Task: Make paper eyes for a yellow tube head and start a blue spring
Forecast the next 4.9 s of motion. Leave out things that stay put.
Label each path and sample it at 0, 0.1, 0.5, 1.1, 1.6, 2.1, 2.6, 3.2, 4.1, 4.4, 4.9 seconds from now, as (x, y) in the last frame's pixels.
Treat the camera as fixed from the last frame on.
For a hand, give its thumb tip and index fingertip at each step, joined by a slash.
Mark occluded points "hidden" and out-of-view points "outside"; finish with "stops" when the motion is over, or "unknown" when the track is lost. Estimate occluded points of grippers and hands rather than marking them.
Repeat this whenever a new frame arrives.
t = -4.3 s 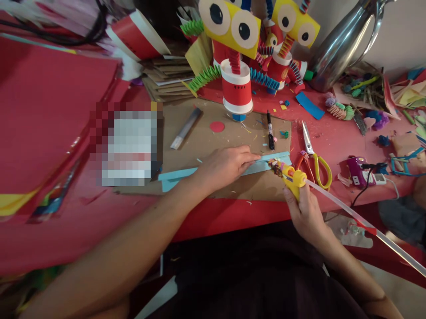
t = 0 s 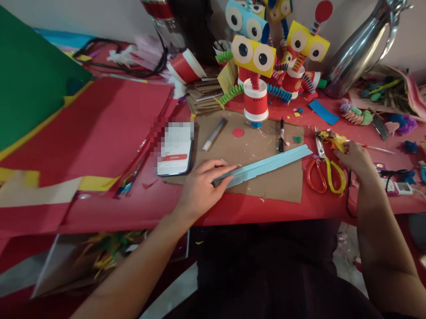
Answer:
yellow hot glue gun: (337, 142) (338, 141) (347, 139) (262, 185) (249, 186) (260, 187) (242, 190) (276, 180) (296, 174) (306, 169) (339, 134)
left hand: (231, 172)/(238, 166) (227, 177)/(232, 169) (219, 179)/(227, 175) (210, 180)/(226, 174) (207, 182)/(225, 174) (208, 180)/(226, 174) (208, 180)/(225, 174) (207, 180)/(225, 175) (208, 179)/(224, 175) (209, 179)/(224, 177) (223, 180)/(238, 168)

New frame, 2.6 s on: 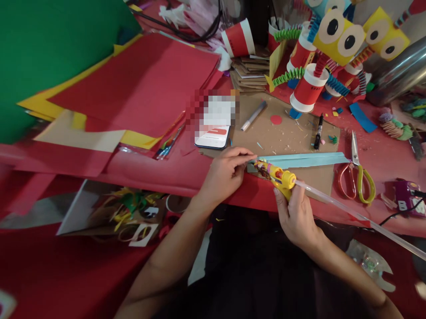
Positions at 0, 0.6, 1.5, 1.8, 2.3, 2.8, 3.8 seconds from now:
yellow hot glue gun: (280, 178) (314, 176) (334, 175) (343, 173) (376, 144) (373, 149) (373, 149)
left hand: (244, 161)/(260, 159) (243, 161)/(260, 160) (245, 160)/(258, 160) (246, 160)/(258, 162) (260, 164)/(276, 156) (289, 170)/(283, 161) (252, 159)/(253, 162)
right hand: (276, 191)/(277, 182) (307, 187)/(310, 185) (328, 186)/(332, 182) (335, 184)/(342, 181) (372, 148)/(377, 155) (313, 167)/(295, 162) (287, 162)/(275, 164)

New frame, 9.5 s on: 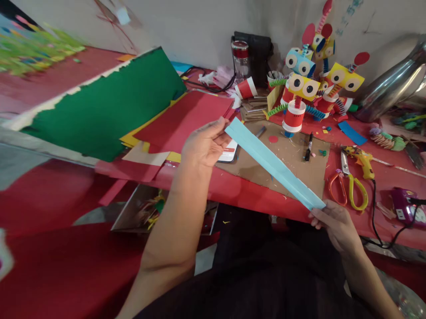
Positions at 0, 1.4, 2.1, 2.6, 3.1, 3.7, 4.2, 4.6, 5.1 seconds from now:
light blue paper strip: (274, 165) (238, 88) (230, 96) (232, 93) (240, 99) (239, 97) (239, 96) (244, 95) (245, 96)
red and yellow handled scissors: (345, 172) hidden (283, 146) (280, 144) (287, 152) (287, 154) stops
left hand: (221, 116)/(218, 118) (264, 121)/(258, 121) (253, 120)/(247, 122) (256, 121)/(253, 122) (263, 124)/(259, 125) (262, 124)/(259, 124) (261, 124)/(257, 124) (267, 132)/(262, 128) (267, 131)/(263, 127)

